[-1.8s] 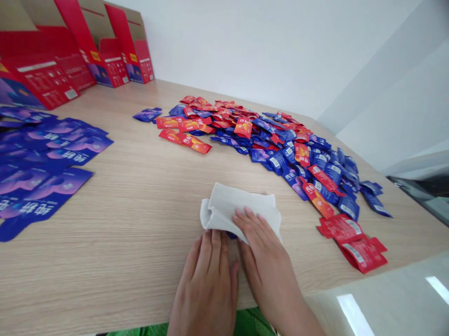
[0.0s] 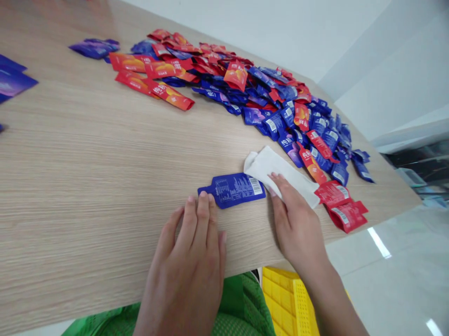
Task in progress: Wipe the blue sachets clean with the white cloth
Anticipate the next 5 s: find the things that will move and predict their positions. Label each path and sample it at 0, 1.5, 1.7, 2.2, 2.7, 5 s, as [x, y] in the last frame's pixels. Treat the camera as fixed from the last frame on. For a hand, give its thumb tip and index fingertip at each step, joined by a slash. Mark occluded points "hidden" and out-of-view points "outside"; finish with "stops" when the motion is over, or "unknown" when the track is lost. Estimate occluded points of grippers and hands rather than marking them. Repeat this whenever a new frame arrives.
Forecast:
white cloth: [281, 177] [265, 176] [273, 178] [281, 177] [287, 178] [289, 184]
blue sachet: [233, 190] [230, 191] [232, 190] [233, 190] [221, 170] hidden
left hand: [216, 237]/[214, 200] [215, 239]/[214, 202] [215, 240]/[215, 202] [215, 235]/[215, 200] [205, 180]/[206, 175] unknown
right hand: [273, 195]/[265, 176] [262, 199]/[251, 178] [270, 198]/[260, 176] [276, 193]/[268, 176] [279, 196]/[272, 179] [361, 167]/[371, 169]

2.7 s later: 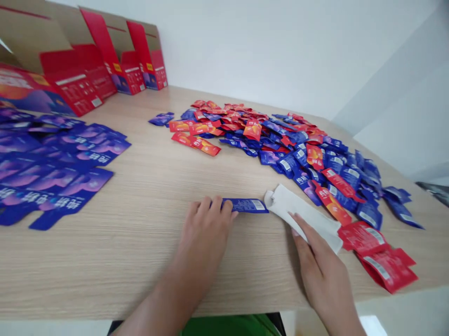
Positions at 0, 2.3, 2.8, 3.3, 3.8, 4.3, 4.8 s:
blue sachet: [403, 213] [401, 209] [406, 211] [431, 213] [271, 257] [255, 251] [254, 237]
right hand: [298, 234]/[290, 216] [397, 208]/[414, 211] [407, 217]/[413, 213] outside [280, 244]/[263, 237] [289, 231]/[289, 215] [305, 220]/[296, 206]

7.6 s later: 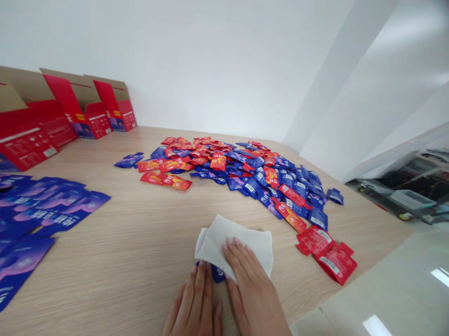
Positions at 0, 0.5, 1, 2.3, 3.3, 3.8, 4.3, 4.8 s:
white cloth: [235, 246] [233, 249] [213, 257] [235, 246] [213, 261] [208, 259] [228, 248] [248, 242]
blue sachet: [218, 273] hidden hidden [221, 270] [240, 260] [251, 254] [221, 273] [226, 261]
left hand: [205, 302]/[209, 273] [207, 306]/[209, 275] [205, 308]/[214, 273] [208, 308]/[212, 273] [216, 320]/[219, 280] [216, 316]/[219, 284] [216, 315]/[218, 279] [214, 314]/[216, 275]
right hand: [233, 274]/[221, 248] [229, 280]/[211, 248] [219, 285]/[203, 257] [235, 272]/[223, 247] [220, 287]/[204, 258] [220, 290]/[206, 259] [231, 282]/[221, 249] [245, 268]/[238, 240]

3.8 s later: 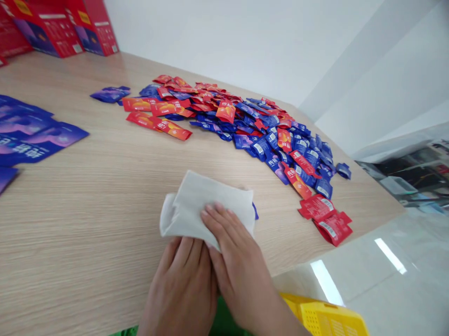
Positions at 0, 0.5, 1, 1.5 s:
white cloth: [208, 211] [232, 203] [255, 200] [259, 198]
blue sachet: [255, 212] [220, 225] [226, 216] [227, 215]
right hand: [218, 240]/[205, 211] [231, 234]/[222, 204] [246, 223]/[241, 197] [249, 220]/[244, 196]

